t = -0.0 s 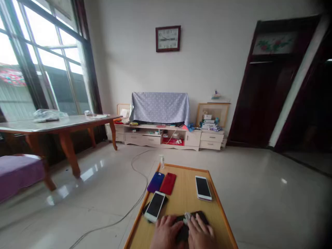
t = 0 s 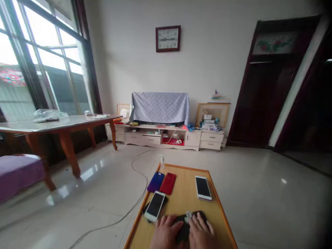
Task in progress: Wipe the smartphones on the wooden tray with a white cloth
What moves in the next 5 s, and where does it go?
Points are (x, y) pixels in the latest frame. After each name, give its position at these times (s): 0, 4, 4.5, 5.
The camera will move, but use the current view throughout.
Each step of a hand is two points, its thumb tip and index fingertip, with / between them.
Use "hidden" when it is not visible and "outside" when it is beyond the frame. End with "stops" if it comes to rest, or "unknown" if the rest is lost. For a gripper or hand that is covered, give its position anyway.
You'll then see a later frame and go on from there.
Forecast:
small white cloth: (188, 216) hidden (186, 223) (184, 219)
left hand: (185, 244)/(185, 224) (182, 242)/(179, 220) stops

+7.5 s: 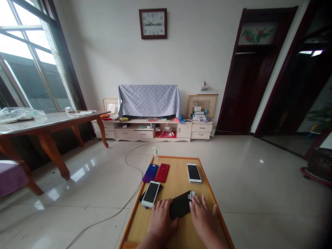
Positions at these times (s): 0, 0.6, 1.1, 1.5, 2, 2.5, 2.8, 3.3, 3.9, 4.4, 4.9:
black smartphone: (183, 204) (183, 204) (183, 204) (182, 204) (183, 203) (185, 199) (185, 198) (184, 200) (187, 198) stops
small white cloth: (192, 196) (181, 204) (177, 208) (185, 200) (187, 197) (186, 195) (193, 188) (189, 185) (179, 198) (185, 200) (183, 203)
left hand: (176, 220)/(173, 202) (174, 219)/(172, 202) (174, 219)/(172, 202) (174, 218)/(173, 202) (175, 217)/(173, 200) (178, 214)/(175, 198) (179, 213)/(176, 198) (179, 214)/(176, 197) (178, 213)/(176, 198) (179, 216)/(176, 198) (179, 217)/(176, 200)
right hand: (189, 207)/(189, 199) (182, 216)/(182, 205) (179, 219)/(179, 208) (184, 211)/(185, 202) (185, 209)/(185, 201) (185, 208)/(184, 198) (190, 198)/(189, 191) (186, 196)/(185, 189) (182, 207)/(179, 197) (187, 212)/(185, 202) (186, 215)/(184, 204)

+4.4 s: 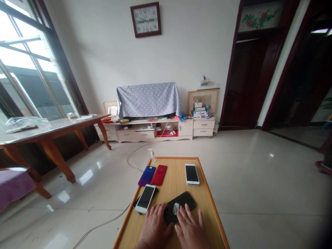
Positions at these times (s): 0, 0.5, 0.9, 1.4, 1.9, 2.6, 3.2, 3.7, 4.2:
small white cloth: (176, 208) (174, 211) (171, 214) (170, 214) (170, 214) (180, 193) (165, 203) (167, 202) (171, 199)
right hand: (178, 222)/(177, 209) (176, 225)/(176, 211) (173, 228)/(174, 214) (172, 228)/(172, 215) (172, 225)/(171, 213) (176, 206)/(177, 197) (167, 213)/(167, 203) (169, 214)/(168, 202) (171, 210)/(172, 200)

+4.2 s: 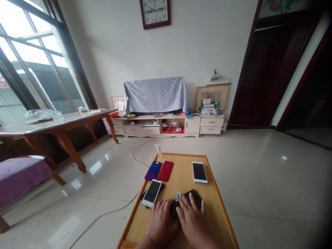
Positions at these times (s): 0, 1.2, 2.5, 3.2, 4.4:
black smartphone: (186, 204) (186, 205) (184, 205) (187, 207) (193, 207)
small white cloth: (178, 196) (182, 209) (179, 190) (190, 217) (246, 226)
left hand: (176, 221)/(175, 203) (176, 222)/(174, 203) (175, 221)/(174, 202) (178, 223)/(175, 203) (184, 226)/(182, 202)
right hand: (179, 208)/(179, 197) (181, 225)/(181, 211) (179, 205)/(181, 196) (189, 224)/(187, 210) (206, 219)/(201, 205)

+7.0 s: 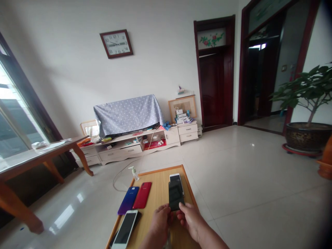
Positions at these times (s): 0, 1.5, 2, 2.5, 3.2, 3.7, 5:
black smartphone: (176, 196) (176, 186) stops
white smartphone: (126, 229) (126, 229) (127, 228) (124, 231) (161, 248) outside outside
small white cloth: (168, 243) (168, 243) outside outside (159, 248) outside outside
right hand: (178, 202)/(179, 207) (168, 207)/(168, 213) outside/(152, 247) outside (173, 245)/(167, 244) outside outside

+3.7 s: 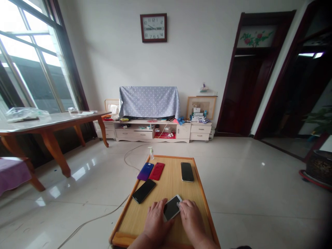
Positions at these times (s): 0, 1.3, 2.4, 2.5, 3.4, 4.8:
white smartphone: (172, 208) (169, 208) (169, 206) (168, 206) (167, 207) (165, 208)
small white cloth: (179, 205) (174, 206) (173, 203) (176, 198) (172, 196) (168, 196)
left hand: (170, 222)/(168, 201) (162, 222)/(161, 204) (162, 219)/(160, 202) (162, 219)/(160, 202) (162, 219)/(158, 199) (163, 217)/(158, 197)
right hand: (182, 205)/(178, 207) (171, 220)/(169, 207) (171, 212)/(170, 203) (172, 209)/(172, 201) (169, 203)/(168, 197) (167, 203)/(165, 195)

